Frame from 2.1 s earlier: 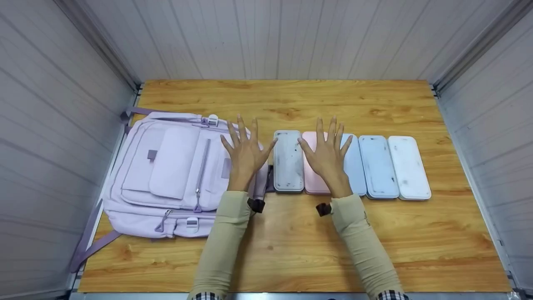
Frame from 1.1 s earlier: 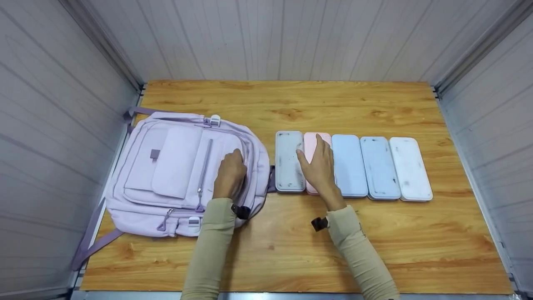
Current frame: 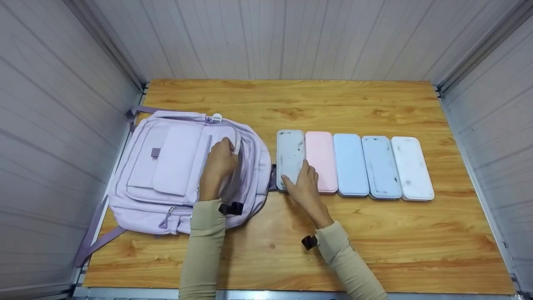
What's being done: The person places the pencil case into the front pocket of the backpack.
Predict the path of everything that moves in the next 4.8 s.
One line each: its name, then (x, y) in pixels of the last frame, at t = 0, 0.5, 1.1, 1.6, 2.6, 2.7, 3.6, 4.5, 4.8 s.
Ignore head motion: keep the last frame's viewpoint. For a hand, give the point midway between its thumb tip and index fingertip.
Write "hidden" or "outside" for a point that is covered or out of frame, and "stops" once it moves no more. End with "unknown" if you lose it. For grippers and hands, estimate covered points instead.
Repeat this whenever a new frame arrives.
scuffed gray pencil case: (291, 160) (291, 160) (290, 158) (289, 159) (290, 152) (290, 150) (274, 144) (241, 158) (240, 158)
left hand: (230, 152) (215, 143) (209, 140) (207, 138) stops
right hand: (292, 166) (289, 173) (283, 174) (286, 174) (295, 163) (295, 161) (281, 157) (250, 168) (249, 167)

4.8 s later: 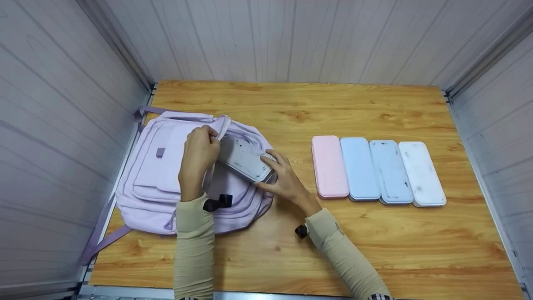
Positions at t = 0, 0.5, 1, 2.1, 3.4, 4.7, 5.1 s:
scuffed gray pencil case: (247, 159) (247, 157) (239, 153) (230, 152) (224, 154) stops
right hand: (256, 169) (263, 164) (256, 157) (237, 152) (227, 152) (284, 146) (304, 155)

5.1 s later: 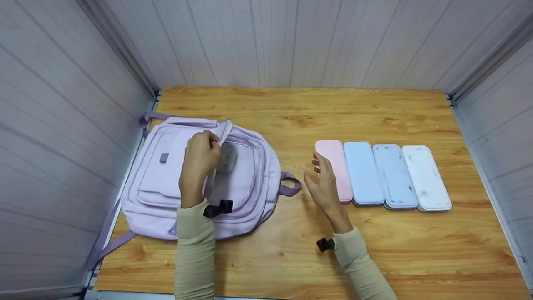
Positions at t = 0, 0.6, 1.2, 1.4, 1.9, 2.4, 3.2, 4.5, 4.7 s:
pink pencil case: (334, 171) (334, 171) (333, 171) (333, 171) (331, 170) (330, 170) (330, 168) (294, 164) (283, 168)
right hand: (306, 160) (323, 174) (338, 187) (337, 188) (330, 188) (328, 188) (332, 184) (309, 181) (300, 184)

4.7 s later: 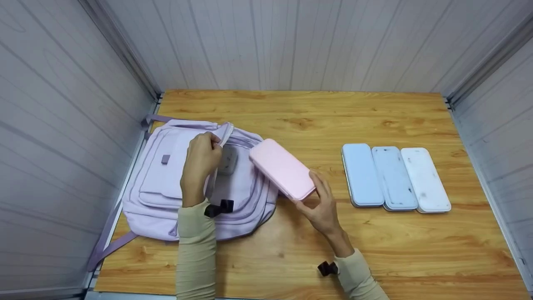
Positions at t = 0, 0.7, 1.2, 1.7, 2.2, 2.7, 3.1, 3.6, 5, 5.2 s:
pink pencil case: (283, 169) (255, 188) (245, 198) (242, 194) (237, 194) (234, 192) (231, 190) (228, 187) (219, 187) (220, 187)
right hand: (300, 186) (277, 199) (266, 204) (264, 200) (259, 199) (253, 195) (244, 190) (238, 188) (227, 186) (229, 185)

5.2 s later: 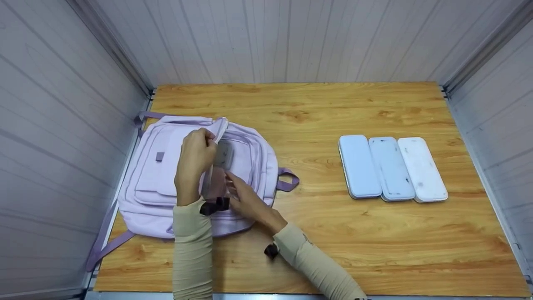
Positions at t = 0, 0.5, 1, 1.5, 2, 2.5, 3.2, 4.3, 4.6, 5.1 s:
plain light blue pencil case: (360, 167) (360, 167) (360, 167) (360, 167) (360, 167) (360, 167) (358, 165) (358, 158) (345, 151) (327, 145)
right hand: (225, 181) (247, 168) (292, 159) (324, 162) (353, 170) (365, 181) (359, 184) (363, 176) (354, 171) (339, 165)

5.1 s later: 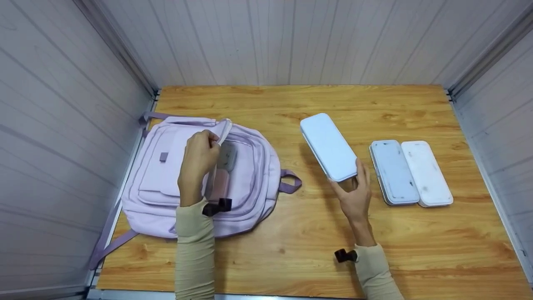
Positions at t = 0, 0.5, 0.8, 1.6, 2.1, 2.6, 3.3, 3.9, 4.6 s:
plain light blue pencil case: (330, 148) (293, 149) (271, 155) (247, 160) (246, 156) (243, 154) (239, 151) (235, 151) (232, 152)
right hand: (342, 168) (311, 166) (290, 170) (265, 162) (267, 158) (262, 157) (253, 152) (242, 153) (239, 151)

